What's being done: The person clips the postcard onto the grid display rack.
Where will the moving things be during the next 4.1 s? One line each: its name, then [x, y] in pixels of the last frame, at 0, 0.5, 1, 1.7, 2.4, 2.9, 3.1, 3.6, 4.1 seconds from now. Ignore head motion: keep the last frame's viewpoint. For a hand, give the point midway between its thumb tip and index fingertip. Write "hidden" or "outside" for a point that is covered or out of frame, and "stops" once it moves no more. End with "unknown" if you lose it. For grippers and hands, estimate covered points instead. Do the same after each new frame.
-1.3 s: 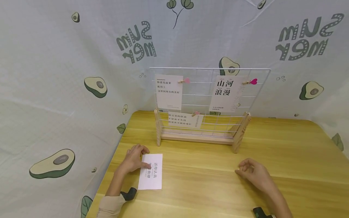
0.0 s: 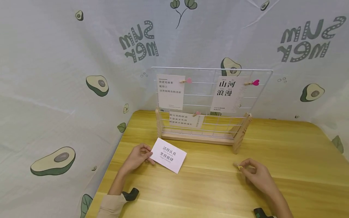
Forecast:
white postcard with two lines of Chinese text: [168, 156] [179, 155] [203, 142] [218, 130] [221, 126] stops
small wooden clip with yellow decoration: [238, 167] [237, 167] [235, 168] [235, 169] [238, 165] [239, 160] [243, 153] [245, 125] [239, 117]
left hand: [158, 154] [168, 153] [191, 144] [206, 134] [210, 130] [212, 129] stops
right hand: [247, 169] [245, 169] [244, 169] [243, 170] [247, 166] [248, 163] [253, 156] [258, 130] [251, 121]

